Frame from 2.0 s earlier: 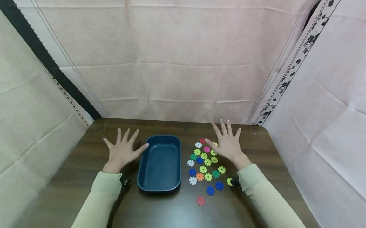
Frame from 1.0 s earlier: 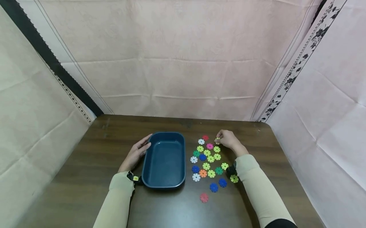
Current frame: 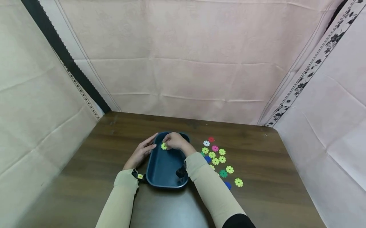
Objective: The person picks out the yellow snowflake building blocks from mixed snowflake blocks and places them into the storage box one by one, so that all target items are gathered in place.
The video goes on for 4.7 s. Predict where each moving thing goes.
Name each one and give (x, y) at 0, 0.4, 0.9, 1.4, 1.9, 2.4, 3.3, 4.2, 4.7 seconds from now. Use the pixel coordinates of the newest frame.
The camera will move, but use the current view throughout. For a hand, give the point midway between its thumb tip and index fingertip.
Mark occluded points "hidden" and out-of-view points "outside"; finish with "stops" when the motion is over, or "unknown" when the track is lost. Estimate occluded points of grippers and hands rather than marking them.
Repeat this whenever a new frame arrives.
yellow snowflake block: (205, 150) (205, 150) (205, 150) (205, 150) (205, 149) (205, 149) (203, 147) (177, 144) (174, 146)
right hand: (163, 143) (164, 136) (202, 143) (203, 148) (204, 150) (204, 150) (201, 146) (175, 141) (172, 144)

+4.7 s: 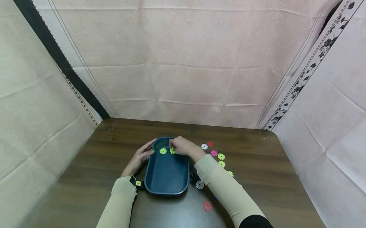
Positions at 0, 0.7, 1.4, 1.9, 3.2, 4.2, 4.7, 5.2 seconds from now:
yellow snowflake block: (221, 156) (221, 156) (221, 156) (221, 156) (223, 152) (207, 148) (178, 148) (178, 153)
right hand: (171, 148) (169, 145) (188, 145) (218, 149) (223, 151) (207, 146) (176, 146) (176, 152)

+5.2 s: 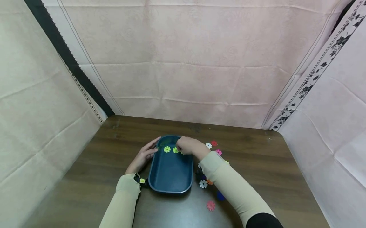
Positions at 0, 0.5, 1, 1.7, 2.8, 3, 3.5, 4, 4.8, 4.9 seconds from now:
yellow snowflake block: (226, 164) (226, 164) (226, 164) (226, 164) (226, 164) (226, 164) (225, 164) (228, 159) (201, 152) (196, 150)
right hand: (180, 151) (175, 149) (174, 149) (181, 150) (227, 155) (228, 160) (225, 164) (228, 158) (201, 150) (197, 149)

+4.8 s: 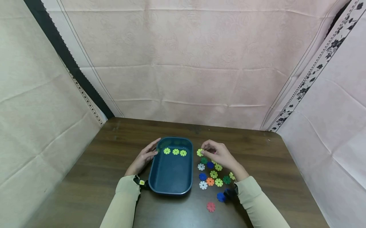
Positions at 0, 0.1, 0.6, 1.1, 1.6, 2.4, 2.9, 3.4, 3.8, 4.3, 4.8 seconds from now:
yellow snowflake block: (200, 153) (196, 151) (173, 156) (167, 160) stops
right hand: (200, 151) (196, 150) (172, 154) (165, 158) (164, 158) (167, 151) (176, 154) (199, 150) (215, 156) (217, 161) (214, 161)

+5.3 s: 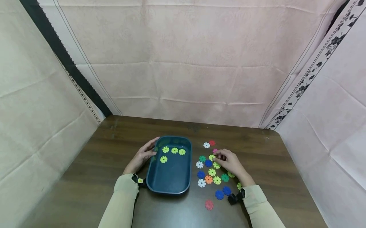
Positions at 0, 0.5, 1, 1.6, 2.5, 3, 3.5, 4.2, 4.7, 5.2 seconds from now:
yellow snowflake block: (212, 158) (213, 157) (214, 157) (214, 154) (192, 147) (175, 158) stops
right hand: (212, 158) (212, 158) (213, 156) (215, 152) (192, 146) (172, 156) (170, 156) (166, 154) (167, 154) (169, 153)

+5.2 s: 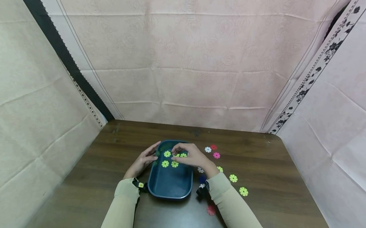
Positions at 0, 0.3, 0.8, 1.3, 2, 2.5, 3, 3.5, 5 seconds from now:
right hand: (171, 156) (173, 158) (182, 154) (202, 151) (227, 162) (221, 168) (220, 168) (220, 168) (219, 162)

